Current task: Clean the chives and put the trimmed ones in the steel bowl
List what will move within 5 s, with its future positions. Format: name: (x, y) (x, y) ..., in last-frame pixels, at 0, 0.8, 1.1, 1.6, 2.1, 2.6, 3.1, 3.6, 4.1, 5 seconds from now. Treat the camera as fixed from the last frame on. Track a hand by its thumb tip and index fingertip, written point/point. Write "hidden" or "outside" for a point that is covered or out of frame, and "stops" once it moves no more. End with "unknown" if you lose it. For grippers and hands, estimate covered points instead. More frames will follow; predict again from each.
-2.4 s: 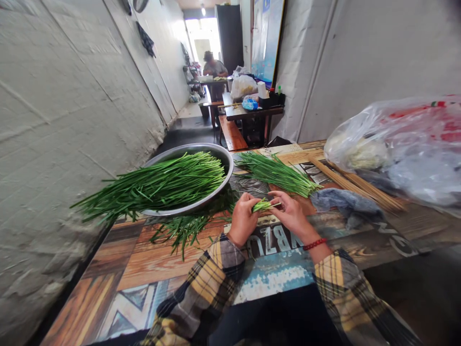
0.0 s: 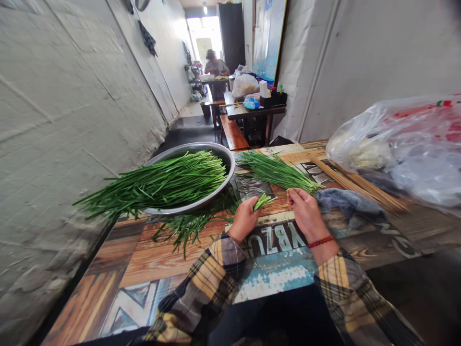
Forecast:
small bunch of chives: (260, 202) (262, 203) (257, 200) (262, 201) (266, 207) (252, 198) (251, 198) (259, 203) (255, 199) (255, 200)
left hand: (261, 207)/(256, 212) (263, 208)/(258, 212) (260, 203)/(257, 209) (263, 204)/(260, 210) (262, 211)/(265, 213) (257, 198)/(256, 203) (256, 198)/(257, 204) (250, 208)/(259, 197) (254, 202)/(258, 199) (254, 204)/(257, 206)
right hand: (287, 191)/(283, 194) (277, 196)/(274, 197) (277, 199)/(275, 205) (276, 196)/(274, 198) (270, 202)/(267, 202) (293, 196)/(286, 190) (293, 192)/(286, 189) (278, 200)/(269, 196) (303, 193)/(300, 183) (296, 196)/(295, 190)

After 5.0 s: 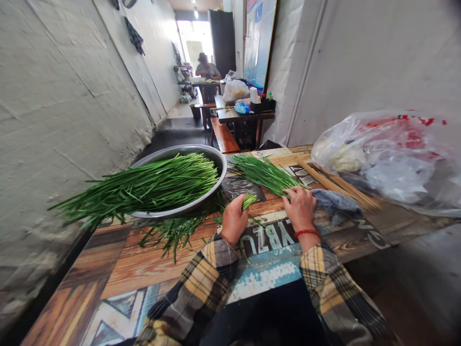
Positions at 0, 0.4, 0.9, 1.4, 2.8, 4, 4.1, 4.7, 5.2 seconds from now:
right hand: (286, 197)/(285, 192) (283, 196)/(280, 195) (268, 204)/(265, 204) (265, 203)/(265, 196) (287, 190)/(286, 198) (277, 194)/(277, 196) (289, 190)/(289, 192) (270, 198)/(268, 194) (292, 190)/(288, 189)

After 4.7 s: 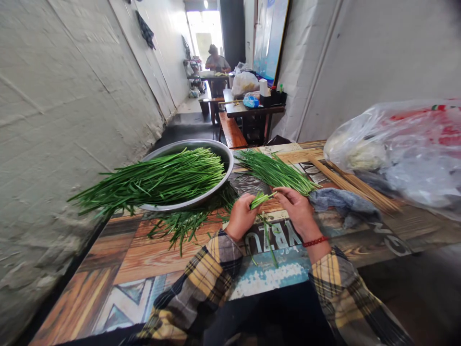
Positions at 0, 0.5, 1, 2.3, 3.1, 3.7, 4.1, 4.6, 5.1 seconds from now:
right hand: (277, 195)/(275, 191) (302, 188)/(297, 187) (294, 196)/(292, 195) (270, 203)/(268, 202) (291, 189)/(284, 195) (285, 190)/(283, 193) (274, 197)/(272, 201) (294, 187)/(290, 194) (267, 203)/(264, 204)

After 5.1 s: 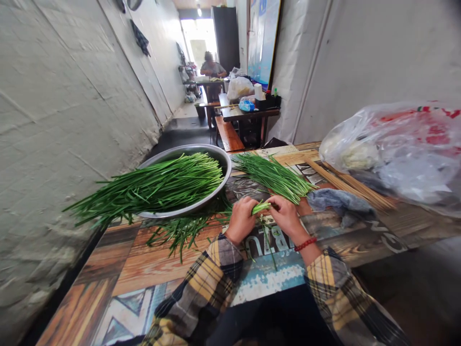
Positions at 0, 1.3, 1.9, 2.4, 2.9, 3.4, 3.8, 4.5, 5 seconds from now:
small bunch of chives: (259, 207) (250, 199) (246, 198) (245, 196) (246, 198) (247, 197) (247, 198) (253, 202) (251, 201)
left hand: (256, 209)/(258, 213) (253, 201)/(254, 207) (250, 198)/(252, 204) (250, 197)/(253, 203) (251, 198)/(253, 203) (251, 199)/(254, 203) (251, 199)/(253, 204) (257, 204)/(253, 213) (254, 202)/(252, 210)
right hand: (266, 205)/(263, 207) (287, 202)/(284, 201) (276, 201)/(274, 201) (265, 209)/(258, 208) (264, 209)/(266, 210) (265, 207)/(265, 208) (262, 214)/(263, 216) (273, 199)/(269, 197) (274, 198)/(272, 197)

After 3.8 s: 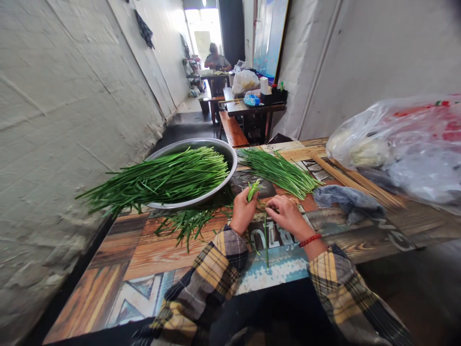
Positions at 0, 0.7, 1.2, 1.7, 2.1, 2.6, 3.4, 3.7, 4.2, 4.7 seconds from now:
small bunch of chives: (253, 191) (258, 196) (257, 195) (263, 198) (252, 190) (253, 193) (256, 194) (259, 194) stops
left hand: (257, 192)/(258, 198) (262, 198)/(258, 206) (259, 196)/(258, 204) (261, 201)/(263, 207) (253, 189)/(255, 194) (258, 193)/(257, 197) (254, 199)/(256, 203) (261, 197)/(262, 200) (262, 202)/(261, 208) (262, 201)/(258, 207)
right hand: (267, 208)/(268, 211) (279, 194)/(274, 191) (279, 192)/(278, 191) (277, 193)/(273, 195) (266, 202)/(256, 194) (299, 195)/(298, 191) (286, 195)/(280, 193) (275, 201)/(273, 200) (275, 196)/(272, 197) (269, 202)/(269, 200)

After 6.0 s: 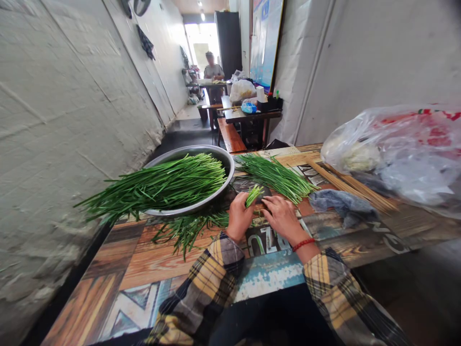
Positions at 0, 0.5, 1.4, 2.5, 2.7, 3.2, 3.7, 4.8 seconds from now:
small bunch of chives: (253, 196) (255, 198) (253, 198) (261, 203) (262, 202) (258, 199) stops
left hand: (254, 199)/(253, 206) (253, 200)/(255, 206) (255, 198)/(256, 205) (263, 207)/(260, 214) (259, 208)/(259, 212) (256, 204)/(256, 210) (256, 207)/(256, 211) (260, 203)/(258, 210)
right hand: (263, 211)/(258, 202) (289, 195)/(285, 189) (276, 200)/(273, 200) (267, 206)/(267, 196) (268, 207)/(267, 196) (285, 196)/(283, 194) (269, 201)/(268, 201) (297, 194)/(293, 190)

